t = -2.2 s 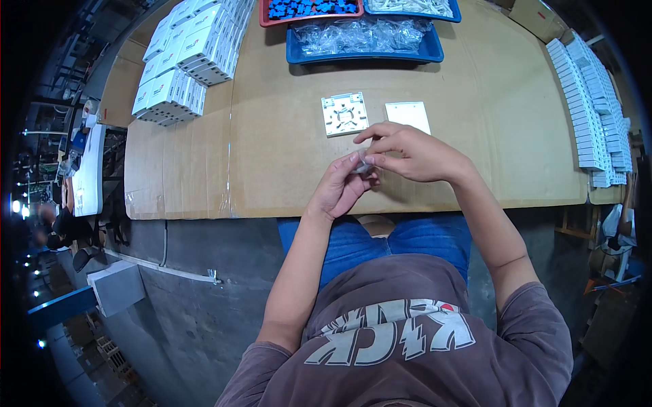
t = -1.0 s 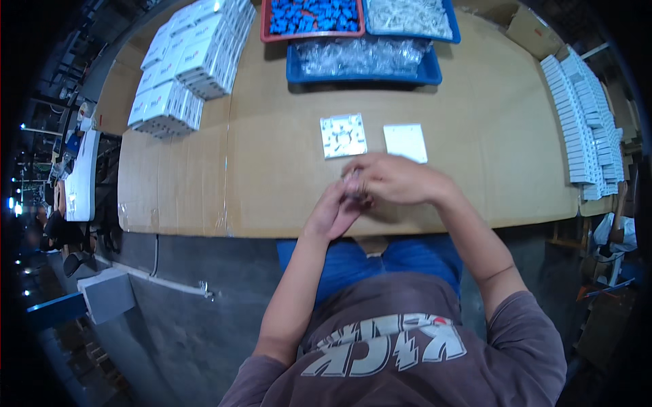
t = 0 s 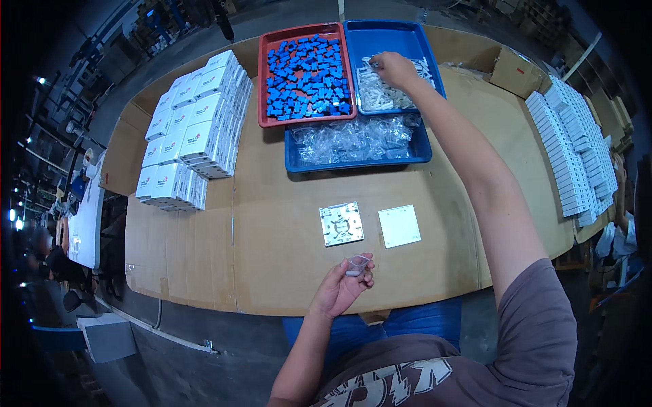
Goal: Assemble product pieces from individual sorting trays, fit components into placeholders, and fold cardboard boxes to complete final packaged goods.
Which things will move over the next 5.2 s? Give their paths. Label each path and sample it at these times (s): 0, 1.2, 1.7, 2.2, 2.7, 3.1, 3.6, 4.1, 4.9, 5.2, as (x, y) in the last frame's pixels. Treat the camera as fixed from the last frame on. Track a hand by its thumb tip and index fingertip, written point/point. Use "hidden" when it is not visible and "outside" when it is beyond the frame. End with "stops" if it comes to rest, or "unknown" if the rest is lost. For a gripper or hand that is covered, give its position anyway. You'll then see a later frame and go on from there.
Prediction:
small clear plastic bag: (357, 266) (356, 261) (356, 264) (354, 269) (353, 261) (354, 261) (354, 263) (354, 265) (370, 274) (378, 272)
small metal screw: (374, 67) (364, 245) (356, 257) hidden hidden hidden hidden hidden hidden hidden
small metal screw: hidden hidden hidden hidden hidden hidden hidden (386, 77) (376, 267) hidden
left hand: (341, 260)/(368, 256) (340, 252)/(365, 248) (344, 253)/(365, 254) (342, 257)/(361, 255) (337, 253)/(360, 248) (339, 254)/(362, 249) (339, 256)/(364, 251) (339, 260)/(364, 252) (357, 264)/(377, 258) (364, 263)/(385, 258)
right hand: (379, 68)/(374, 62) (371, 229)/(368, 223) (364, 257)/(362, 254) (351, 261)/(352, 263) (363, 228)/(356, 225) (393, 76)/(389, 73) (377, 60)/(371, 55) (393, 79)/(387, 75) (383, 266)/(375, 267) (393, 251)/(383, 251)

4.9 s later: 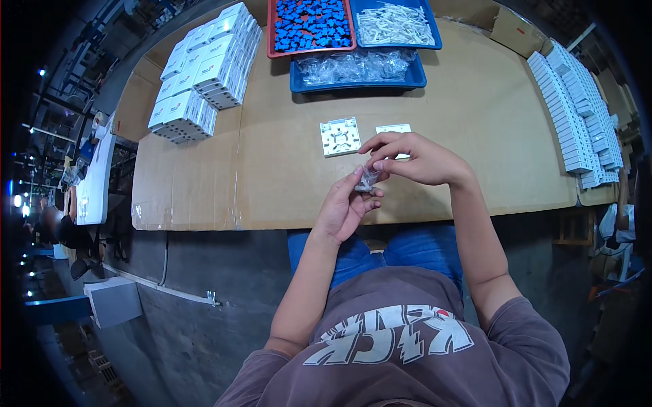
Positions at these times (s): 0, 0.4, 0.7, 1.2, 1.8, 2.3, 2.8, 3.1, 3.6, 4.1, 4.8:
small clear plastic bag: (367, 180) (375, 181) (367, 180) (368, 183) (379, 146) (390, 162) (392, 170) (392, 163) (398, 160) (391, 159) (388, 153)
thin white plastic sleeve: hidden hidden hidden (423, 30) (412, 82) (397, 144) (390, 162) (386, 157) (389, 163) hidden hidden
left hand: (353, 168)/(374, 166) (360, 170)/(382, 168) (350, 172)/(374, 169) (352, 175)/(375, 171) (358, 134)/(387, 132) (371, 146)/(398, 145) (378, 151)/(399, 157) (390, 162)/(406, 149) (401, 171)/(404, 140) (381, 153)/(398, 147) (382, 156)/(383, 153)
right hand: (378, 164)/(370, 169) (387, 151)/(378, 155) (429, 51)/(424, 53) (422, 33)/(423, 30) (434, 90)/(426, 81) (414, 135)/(412, 127) (400, 156)/(397, 154) (403, 147)/(402, 145) (406, 145)/(405, 142) (402, 152)/(401, 149) (395, 150)/(396, 138)

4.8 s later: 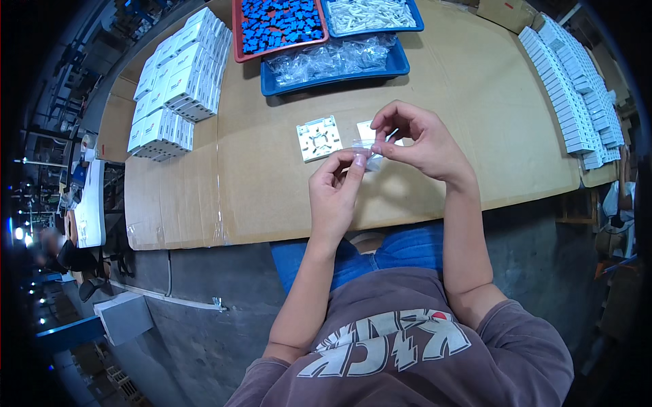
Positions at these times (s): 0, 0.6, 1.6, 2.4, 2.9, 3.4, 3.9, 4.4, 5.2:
small clear plastic bag: (369, 156) (358, 156) (351, 159) (353, 165) (364, 162) (360, 158) (353, 156) (345, 157) (321, 140)
left hand: (362, 159)/(364, 155) (341, 152)/(340, 146) (335, 152)/(335, 147) (344, 155)/(342, 152) (349, 162)/(365, 168) (347, 159)/(348, 155) (350, 169)/(343, 154) (336, 168)/(332, 153) (310, 146)/(308, 141)
right hand: (376, 152)/(376, 138) (365, 148)/(363, 140) (359, 145)/(357, 140) (356, 153)/(355, 151) (376, 156)/(370, 152) (365, 165)/(359, 138) (357, 161)/(354, 142) (358, 156)/(352, 143) (332, 138)/(332, 134)

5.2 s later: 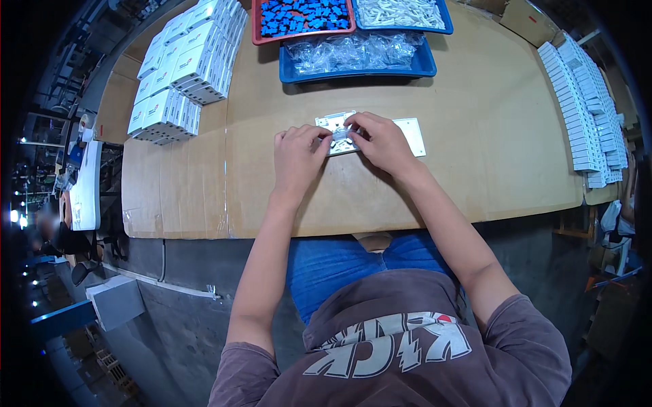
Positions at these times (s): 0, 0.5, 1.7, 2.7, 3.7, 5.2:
small clear plastic bag: (340, 135) (340, 138) (339, 138) (345, 150) stops
white square plastic box base: (338, 133) (338, 134) (339, 134) (346, 147) stops
blue plastic connector: hidden hidden hidden outside outside (347, 150)
left hand: (328, 141)/(326, 135) (332, 154)/(331, 146) (335, 156)/(333, 143) (344, 164)/(322, 124) (340, 162)/(319, 123) (353, 187)/(329, 141)
right hand: (352, 135)/(352, 130) (353, 136)/(355, 130) (357, 135)/(353, 131) outside outside (345, 162)/(342, 148)

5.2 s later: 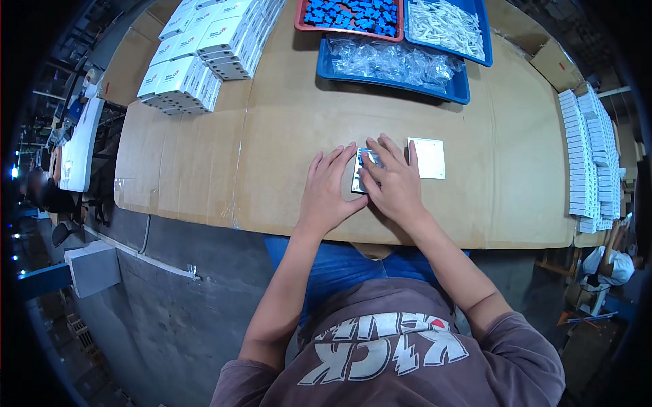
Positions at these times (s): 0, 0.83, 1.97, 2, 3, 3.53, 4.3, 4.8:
small clear plastic bag: (367, 174) (365, 168) (383, 203) (384, 203) (381, 201) (380, 194) (377, 195) (374, 194)
white square plastic box base: (370, 171) (367, 167) (387, 204) (387, 204) (385, 205) (383, 199) stops
white square lid with logo: (427, 159) (436, 170) (439, 179) (437, 180) (394, 190) (392, 186) (385, 183) (385, 186)
blue plastic connector: (369, 159) (368, 148) (406, 217) (407, 217) (406, 216) (402, 211) stops
left hand: (368, 196)/(353, 147) (366, 197)/(347, 152) (360, 180)/(402, 183) (360, 180)/(402, 184) (360, 176)/(397, 179) (359, 173)/(393, 177) (358, 175)/(389, 177) (355, 176)/(387, 174)
right hand: (365, 171)/(365, 156) (447, 159)/(444, 163) (469, 161)/(422, 144) (467, 161)/(419, 145) (395, 186)/(374, 176) (384, 178)/(371, 183) (387, 174)/(366, 175) (388, 180)/(365, 173)

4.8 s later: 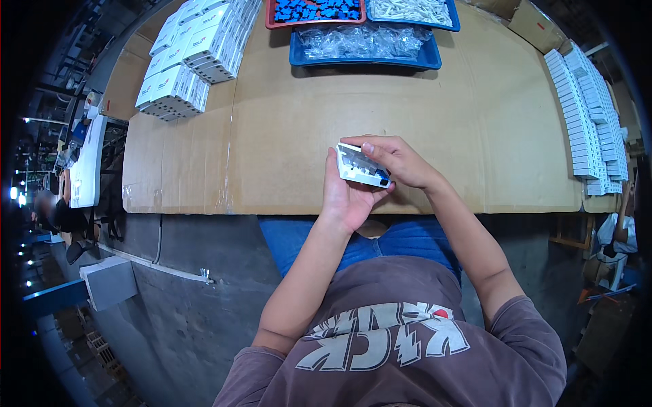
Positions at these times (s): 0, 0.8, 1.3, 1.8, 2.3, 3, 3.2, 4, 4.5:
white square plastic box base: (363, 170) (366, 176) (368, 178) (365, 179) (380, 173) (371, 167) (366, 161) (386, 173) (385, 178)
white square lid with logo: (362, 153) (365, 158) (367, 163) (373, 173) (382, 174) (373, 173) (370, 167) (387, 183) (388, 187)
left hand: (335, 149)/(368, 144) (339, 149)/(372, 148) (341, 151)/(374, 151) (345, 151)/(378, 152) (381, 168)/(382, 151) (374, 174)/(369, 149) (359, 171)/(354, 151) (382, 192)/(375, 164) (385, 195)/(378, 168)
right hand: (363, 145)/(344, 145) (361, 151)/(347, 151) (362, 162)/(349, 157) (380, 185)/(361, 152) (392, 155)/(387, 124) (386, 175)/(385, 146) (387, 184)/(392, 155) (400, 191)/(400, 163) (399, 190)/(400, 169)

